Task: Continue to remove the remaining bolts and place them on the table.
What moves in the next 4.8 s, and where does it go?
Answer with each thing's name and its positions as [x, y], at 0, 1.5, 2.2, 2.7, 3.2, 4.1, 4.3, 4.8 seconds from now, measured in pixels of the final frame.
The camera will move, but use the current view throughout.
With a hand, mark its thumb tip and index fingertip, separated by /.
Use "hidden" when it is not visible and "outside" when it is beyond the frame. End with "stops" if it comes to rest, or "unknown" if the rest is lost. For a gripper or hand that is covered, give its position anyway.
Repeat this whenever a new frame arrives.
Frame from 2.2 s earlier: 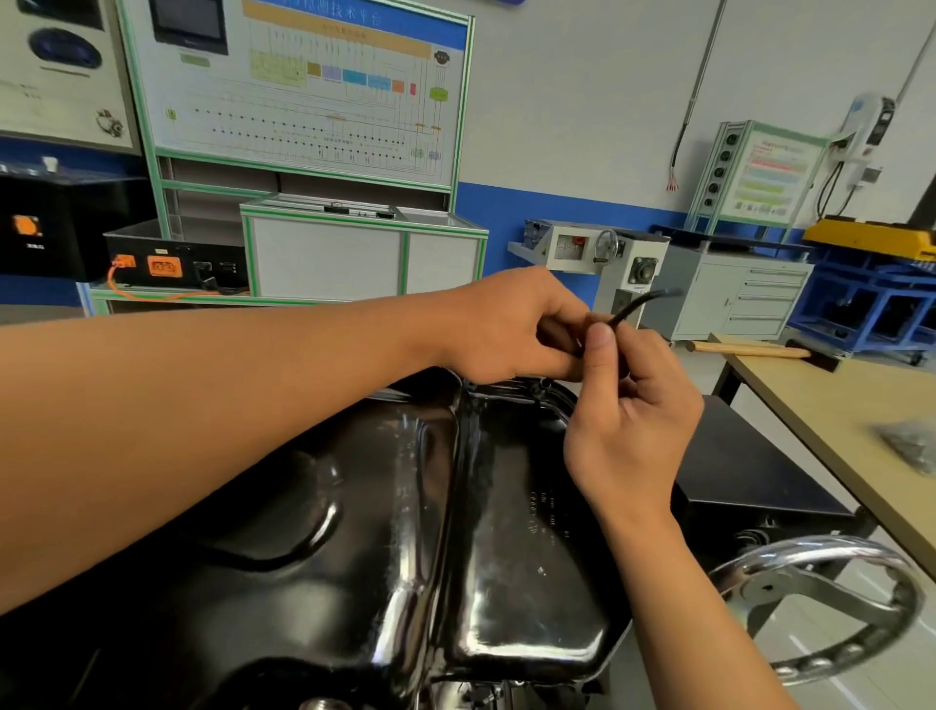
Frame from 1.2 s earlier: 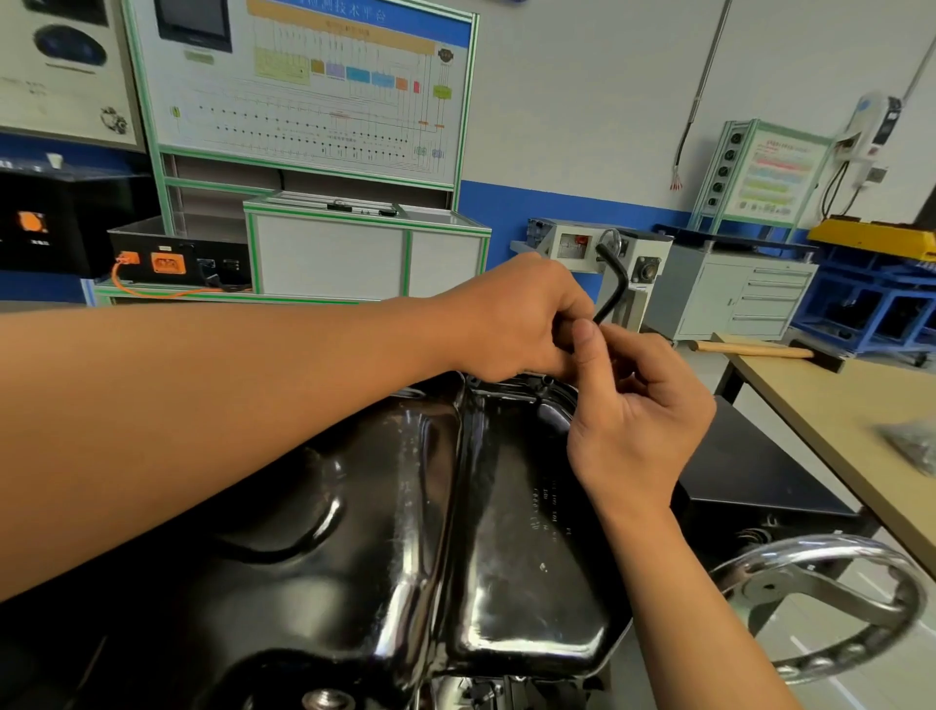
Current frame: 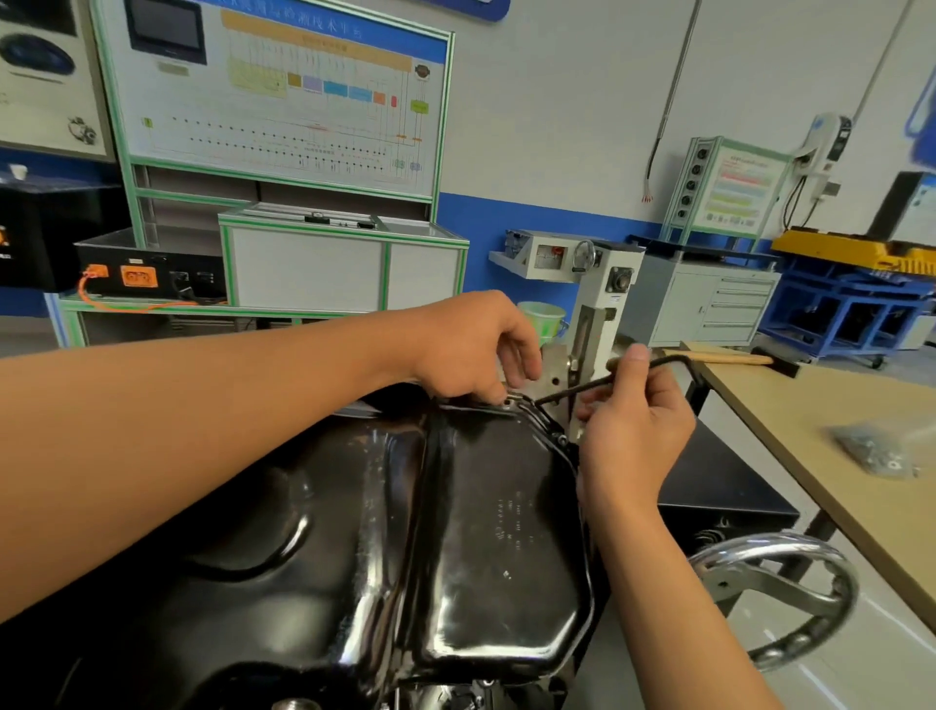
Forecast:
black L-shaped hex key: [608, 379] outside [852, 408] [641, 369] [618, 393] [613, 389] [616, 405] [646, 423]
small steel bolt: [512, 400] outside outside hidden hidden hidden hidden hidden
left hand: [496, 396]/[531, 379] outside [817, 411]/[843, 407] [620, 407]/[630, 405] [595, 428]/[598, 424] [607, 432]/[590, 418] [575, 440]/[585, 438] [604, 450]/[600, 443]
right hand: [639, 343]/[604, 378] outside [838, 344]/[791, 351] [631, 367]/[615, 379] [603, 399]/[587, 393] [596, 395]/[604, 388] [604, 406]/[592, 396] [609, 404]/[612, 408]

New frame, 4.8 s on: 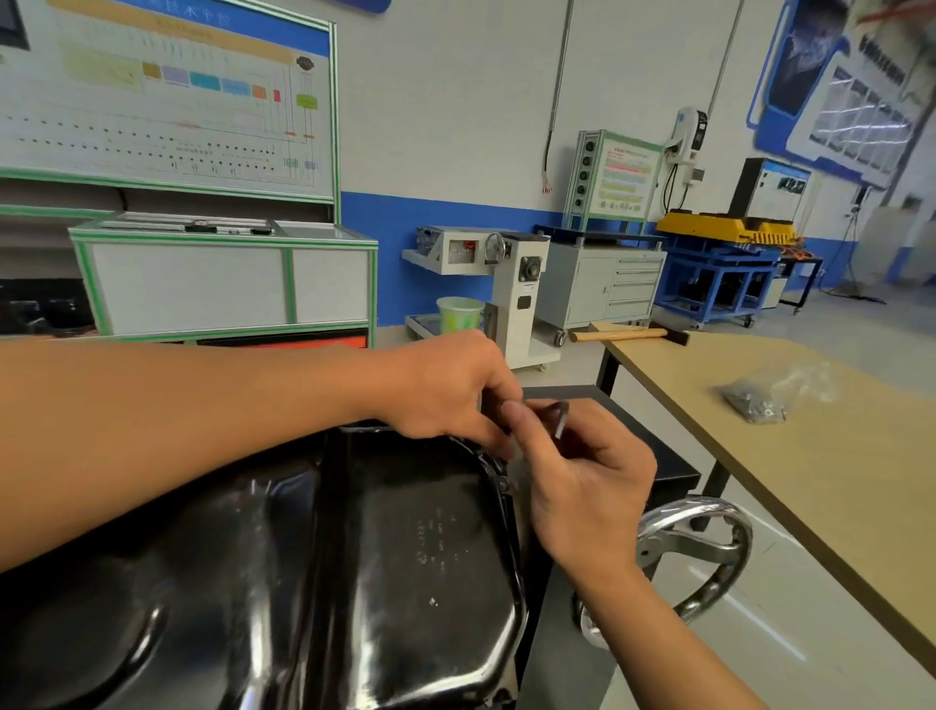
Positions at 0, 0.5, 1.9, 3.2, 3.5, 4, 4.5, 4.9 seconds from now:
black L-shaped hex key: [553, 419] [517, 396] [530, 395] [542, 389] [541, 387] [548, 407] [557, 402] [553, 399]
left hand: [518, 450]/[513, 443] [517, 434]/[503, 433] [525, 441]/[503, 430] [512, 439]/[522, 439] [513, 443]/[523, 440] [514, 437]/[526, 435] [520, 441]/[517, 427] [523, 440]/[508, 424]
right hand: [516, 406]/[519, 408] [511, 407]/[515, 393] [509, 401]/[513, 385] [517, 404]/[513, 401] stops

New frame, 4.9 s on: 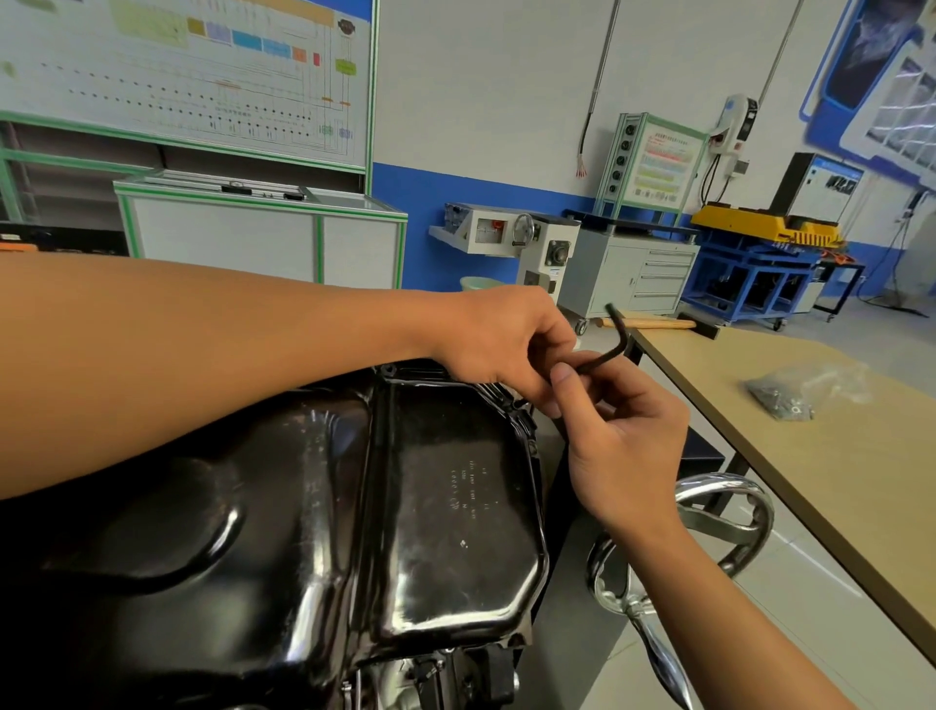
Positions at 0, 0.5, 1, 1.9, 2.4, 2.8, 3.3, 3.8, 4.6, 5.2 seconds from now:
black L-shaped hex key: [591, 365] [586, 366] [592, 366] [583, 367] [583, 369] [580, 372] [621, 375] [605, 378] [596, 380] [627, 392]
left hand: [557, 404]/[543, 387] [556, 406]/[555, 397] [550, 401]/[556, 401] [554, 401]/[553, 399] [539, 415]/[513, 406] [532, 410]/[516, 407] [545, 406]/[539, 407] [532, 412]/[525, 416] [533, 413]/[543, 422] [523, 419]/[515, 421]
right hand: [559, 370]/[555, 367] [556, 368]/[552, 365] [557, 370]/[551, 365] [560, 371]/[555, 373] [577, 358]/[559, 400] [558, 378]/[540, 384] [571, 354]/[562, 365] [556, 367]/[540, 352] [560, 370]/[545, 374] [598, 370]/[576, 380]

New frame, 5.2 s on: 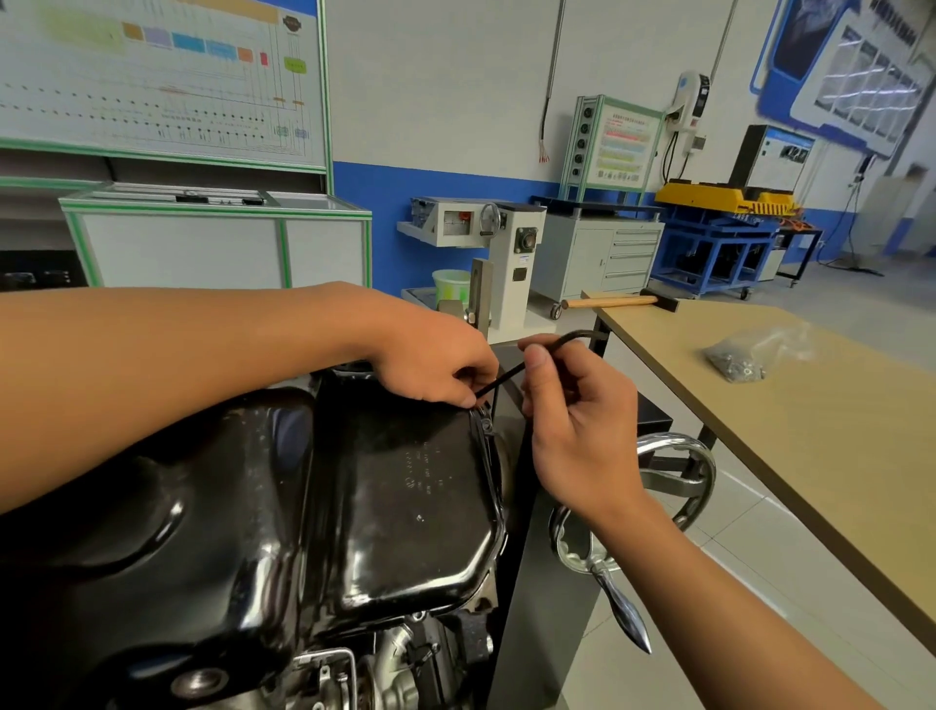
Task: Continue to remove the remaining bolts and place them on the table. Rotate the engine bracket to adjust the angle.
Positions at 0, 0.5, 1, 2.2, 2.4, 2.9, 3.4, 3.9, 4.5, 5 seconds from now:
black L-shaped hex key: [532, 360] [909, 346] outside outside hidden hidden hidden hidden hidden hidden
small steel bolt: [477, 401] [644, 394] outside outside stops
engine with black oil pan: [219, 515] [219, 515] [219, 515] [219, 515] [219, 515] [114, 513] [101, 547] [116, 516] [164, 464] [148, 451]
left hand: [475, 400]/[468, 403] [645, 385]/[666, 388] outside [789, 594]/[812, 608] [542, 562]/[539, 565] [424, 513]/[394, 472] [431, 524]/[387, 498] [441, 477]/[396, 454] [416, 394]/[388, 364] [415, 374]/[378, 355]
right hand: [532, 347]/[514, 358] [863, 298]/[817, 334] outside [779, 580]/[779, 621] [581, 571]/[594, 599] [597, 585]/[614, 612] [723, 482]/[714, 514] [638, 571]/[665, 600] [689, 512]/[698, 542] [696, 488]/[679, 515]

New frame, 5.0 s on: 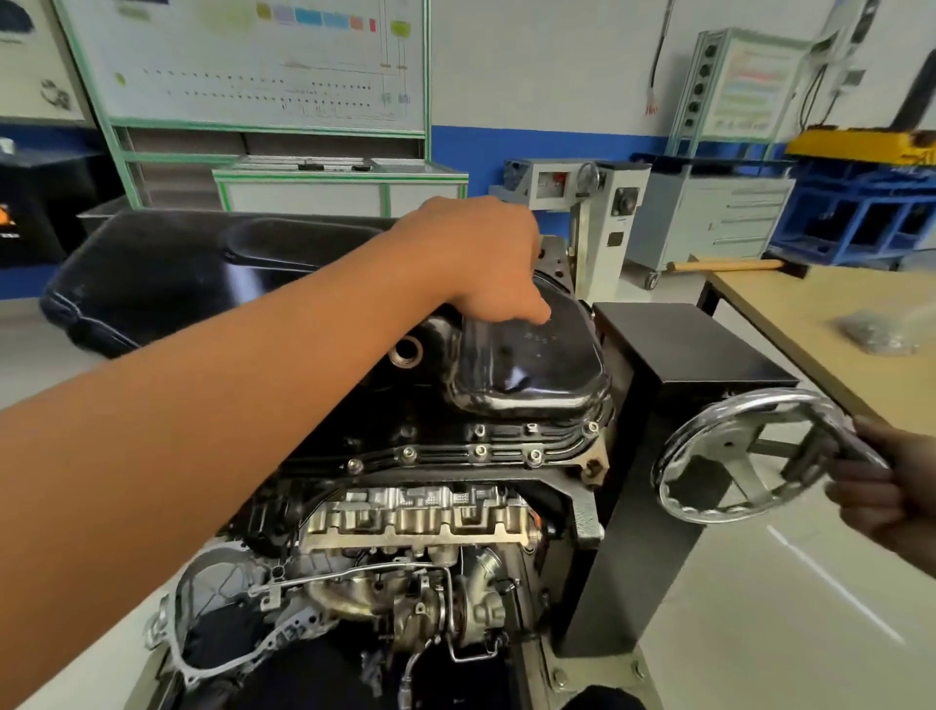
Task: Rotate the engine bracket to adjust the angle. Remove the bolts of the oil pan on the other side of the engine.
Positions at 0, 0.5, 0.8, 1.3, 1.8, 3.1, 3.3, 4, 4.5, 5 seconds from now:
black L-shaped hex key: hidden hidden hidden hidden hidden outside outside [494, 344] [46, 378] [38, 359]
chrome handwheel with crank handle: [750, 455] [746, 454] [753, 458] [747, 460] [728, 457] [728, 457] [728, 457] [728, 457] hidden hidden
engine with black oil pan: [336, 359] [350, 330] [354, 312] [356, 325] [250, 383] stops
left hand: [549, 308]/[512, 292] [541, 273]/[501, 264] [541, 260]/[517, 250] [538, 264]/[500, 250] [613, 274]/[600, 257] outside [887, 405]/[935, 384] [490, 402]/[520, 405] [175, 395]/[174, 374] [192, 378]/[173, 356]
right hand: [828, 441]/[804, 468] [799, 431]/[802, 454] [798, 519]/[811, 553] [696, 508]/[719, 562] [767, 496]/[755, 526] outside outside [475, 382]/[503, 406] [72, 338]/[114, 344] [91, 342]/[70, 336]

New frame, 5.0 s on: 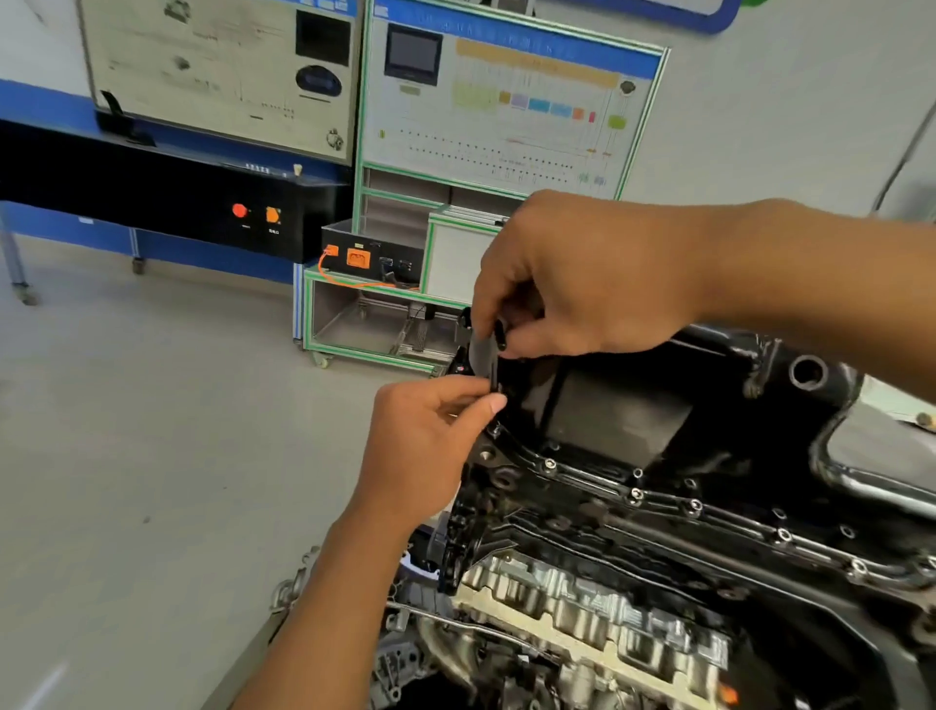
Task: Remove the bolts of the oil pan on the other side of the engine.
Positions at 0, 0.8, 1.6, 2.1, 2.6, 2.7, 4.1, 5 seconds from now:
black L-shaped hex key: [494, 359] [518, 393] [485, 369] [492, 375] [502, 365] [516, 368] [508, 364] [511, 352]
left hand: [499, 399]/[499, 375] [514, 408]/[531, 398] [499, 390]/[483, 405] [503, 394]/[534, 376] [507, 391]/[525, 366] [506, 390]/[529, 391] [504, 386]/[509, 381] [508, 380]/[525, 369]
right hand: [490, 350]/[469, 340] [516, 400]/[491, 393] [475, 406]/[507, 363] [501, 374]/[492, 396] [500, 364]/[488, 380] [505, 362]/[493, 383] [493, 365]/[501, 404] [503, 359]/[495, 396]

